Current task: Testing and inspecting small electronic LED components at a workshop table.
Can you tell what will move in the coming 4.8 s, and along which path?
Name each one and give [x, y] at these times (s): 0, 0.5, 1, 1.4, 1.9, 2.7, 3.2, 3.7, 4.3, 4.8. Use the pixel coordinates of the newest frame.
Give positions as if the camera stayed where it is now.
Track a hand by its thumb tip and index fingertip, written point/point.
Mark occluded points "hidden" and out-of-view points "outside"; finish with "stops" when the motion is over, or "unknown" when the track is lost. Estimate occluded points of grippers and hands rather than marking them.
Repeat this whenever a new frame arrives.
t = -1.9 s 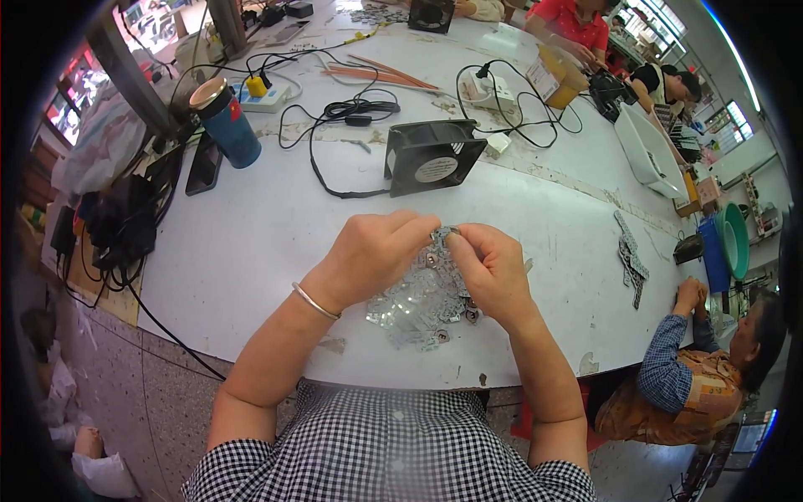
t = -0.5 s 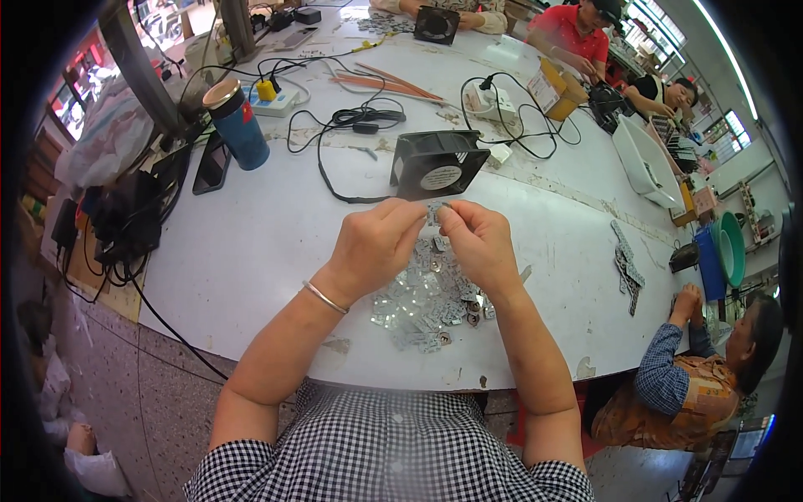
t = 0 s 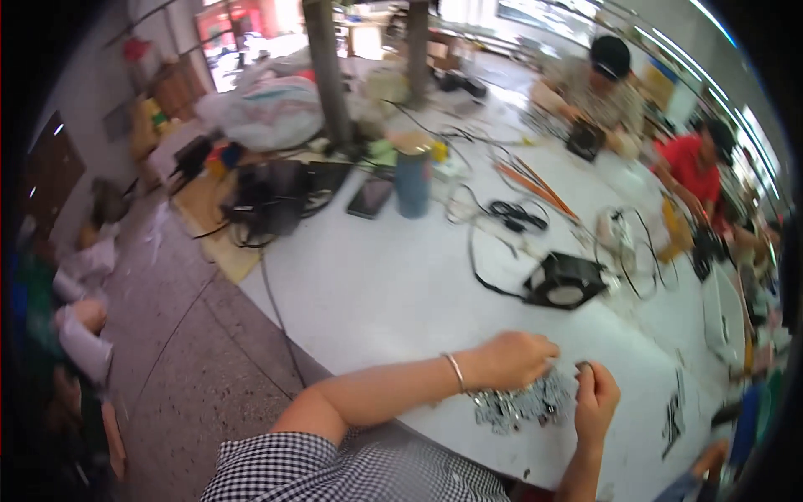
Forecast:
coin cell battery: [582, 365] [547, 361] [553, 364] [561, 360] [554, 344] [553, 329] [550, 318] [550, 314] [558, 328] [568, 361]
small LED circuit board: hidden hidden [546, 362] [551, 365] [546, 347] [545, 332] [541, 321] [541, 317] [550, 335] hidden
left hand: [540, 365]/[554, 355] [540, 372]/[569, 330] [533, 370]/[530, 366] [532, 378]/[534, 380] [531, 349]/[548, 335] [531, 332]/[545, 319] [525, 320]/[537, 306] [527, 317]/[536, 307] [534, 337]/[542, 327] [537, 364]/[558, 347]
right hand: [584, 372]/[579, 367] [547, 367]/[543, 368] [548, 373]/[546, 369] [559, 364]/[549, 374] [552, 353]/[549, 357] [551, 334]/[546, 334] [548, 323]/[544, 324] [548, 319]/[544, 320] [555, 330]/[545, 332] [568, 368]/[566, 361]

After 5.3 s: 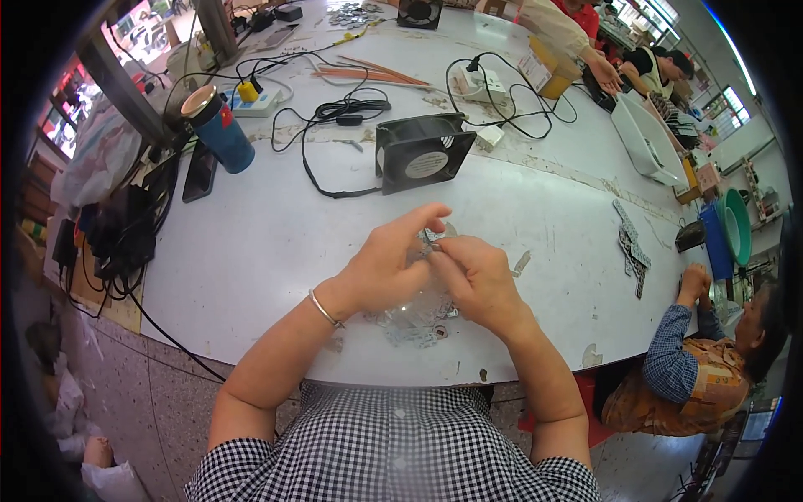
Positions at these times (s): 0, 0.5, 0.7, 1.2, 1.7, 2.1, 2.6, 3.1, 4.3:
coin cell battery: [434, 246] [450, 258] [462, 227] [450, 230] [449, 227] [457, 216] [460, 221] [467, 233] [444, 247]
small LED circuit board: [427, 243] [445, 267] [452, 233] [440, 236] [439, 235] [447, 227] [449, 232] [444, 240] hidden
left hand: [418, 264]/[440, 208] [427, 275]/[425, 283] [427, 245]/[437, 236] [421, 243]/[431, 224] [418, 239]/[428, 221] [424, 240]/[430, 222] [431, 243]/[435, 219] [440, 254]/[443, 234] [419, 258]/[456, 224]
right hand: [439, 258]/[437, 253] [450, 262]/[437, 272] [459, 232]/[449, 240] [448, 238]/[448, 246] [446, 234]/[441, 239] [453, 222]/[443, 227] [454, 227]/[443, 232] [463, 240]/[454, 246] [451, 253]/[443, 259]

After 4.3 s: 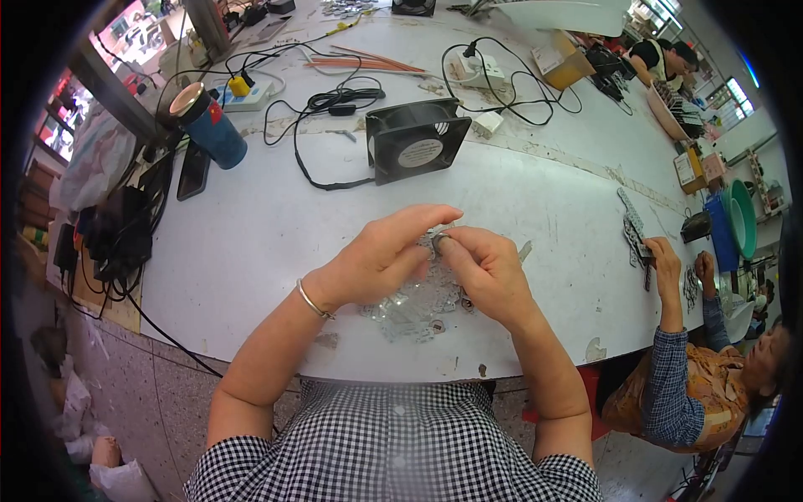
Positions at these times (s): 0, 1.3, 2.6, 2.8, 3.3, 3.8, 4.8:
coin cell battery: [439, 238] [446, 234] [514, 245] [550, 255] hidden hidden hidden
bunch of LED circuit board strips: hidden hidden [547, 133] [547, 133] [547, 133] [546, 120] [601, 192]
left hand: [413, 251]/[452, 214] [418, 245]/[432, 227] [424, 268]/[424, 259] [416, 271]/[418, 257] [421, 251]/[422, 241] [418, 251]/[421, 242] [414, 246]/[418, 236]
right hand: [447, 245]/[439, 251] [451, 239]/[446, 241] [516, 251]/[509, 248] [554, 261]/[553, 258] [518, 145]/[516, 149] [558, 125]/[559, 130] [602, 140]/[603, 151]

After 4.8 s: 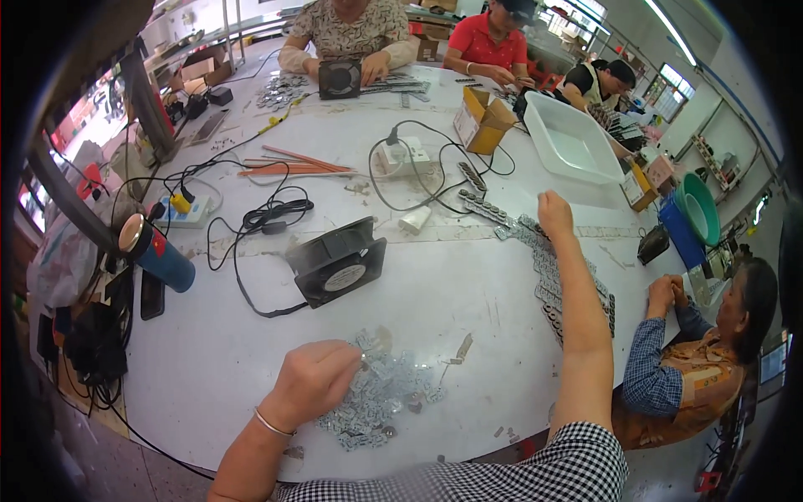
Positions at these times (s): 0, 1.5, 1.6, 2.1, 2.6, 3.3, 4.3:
LED circuit board strip: [472, 177] [466, 173] [476, 170] [390, 374] [359, 325] [351, 333] [344, 347]
left hand: [354, 364]/[356, 357] [353, 365]/[354, 359] [352, 364]/[353, 358] [371, 386]/[378, 372] [339, 346]/[345, 324] [344, 348]/[355, 331] [334, 349]/[355, 344]
right hand: [538, 196]/[541, 205] [477, 189]/[480, 192] [483, 189]/[484, 194] [408, 396]/[409, 390] [376, 350]/[370, 343] [388, 345]/[378, 345] [397, 338]/[389, 333]

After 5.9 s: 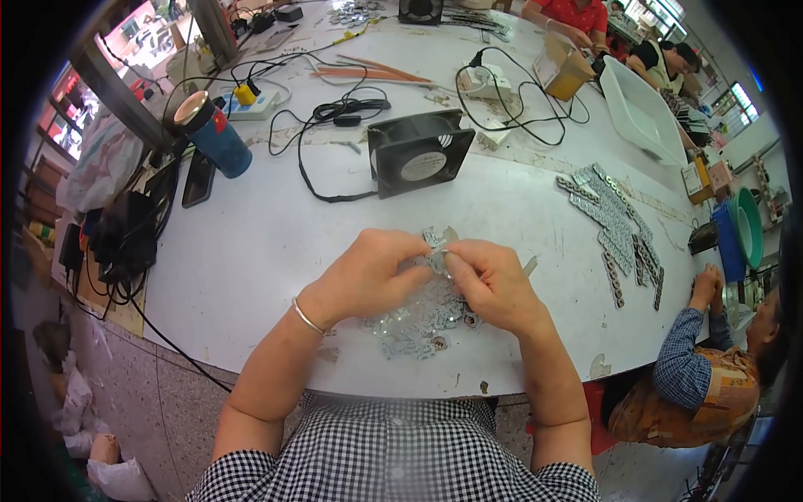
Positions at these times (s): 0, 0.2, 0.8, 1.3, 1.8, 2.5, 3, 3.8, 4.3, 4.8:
coin cell battery: [447, 251] [447, 255] [449, 253] [467, 229] [454, 237] [463, 228] [458, 238] [434, 261] [460, 247] [472, 227]
small LED circuit board: hidden hidden [440, 262] [456, 237] [443, 248] [451, 240] [449, 242] hidden hidden hidden
small LED circuit board: hidden hidden hidden hidden hidden hidden hidden hidden [447, 254] [462, 235]
left hand: [424, 274]/[428, 257] [424, 277]/[428, 261] [427, 280]/[432, 272] [404, 239]/[415, 212] [421, 255]/[435, 231] [431, 248]/[438, 228] [438, 249]/[441, 235] [437, 278]/[465, 212] [427, 271]/[428, 254] [420, 243]/[428, 227]
right hand: [452, 259]/[443, 257] [453, 262]/[447, 262] [448, 266]/[445, 275] [465, 235]/[456, 245] [455, 245]/[446, 249] [459, 237]/[450, 244] [466, 240]/[459, 245] [439, 272]/[434, 268] [460, 261]/[459, 255] [470, 235]/[465, 237]

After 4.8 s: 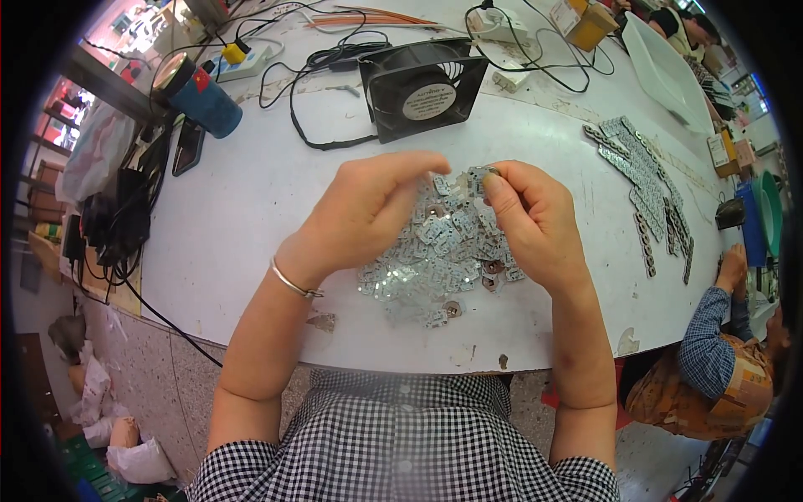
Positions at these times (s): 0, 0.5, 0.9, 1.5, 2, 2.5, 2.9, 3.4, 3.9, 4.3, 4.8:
coin cell battery: [489, 172] [475, 182] [475, 186] [483, 175] [500, 168] [453, 210] [469, 203] [482, 184] [473, 190] [468, 189] [480, 179]
small LED circuit board: [478, 181] [464, 192] [461, 195] [469, 186] [458, 204] hidden hidden hidden hidden hidden hidden
small LED circuit board: hidden hidden hidden hidden hidden hidden [454, 205] [468, 196] [460, 197] [458, 201] [470, 192]
left hand: [427, 190]/[436, 171] [436, 205]/[452, 175] [431, 201]/[447, 180] [441, 203]/[449, 182] [444, 219]/[456, 181] [448, 234]/[477, 151] [457, 238]/[482, 165] [429, 226]/[441, 223] [438, 210]/[453, 180] [436, 205]/[445, 183] [448, 208]/[456, 186]
right hand: [487, 181]/[482, 184] [477, 195]/[481, 200] [473, 199]/[470, 197] [480, 182]/[477, 187] [505, 173]/[497, 169] [457, 219]/[458, 220] [470, 216]/[471, 220] [475, 201]/[465, 220] [474, 200]/[479, 217] [470, 201]/[468, 209] [479, 190]/[468, 199]

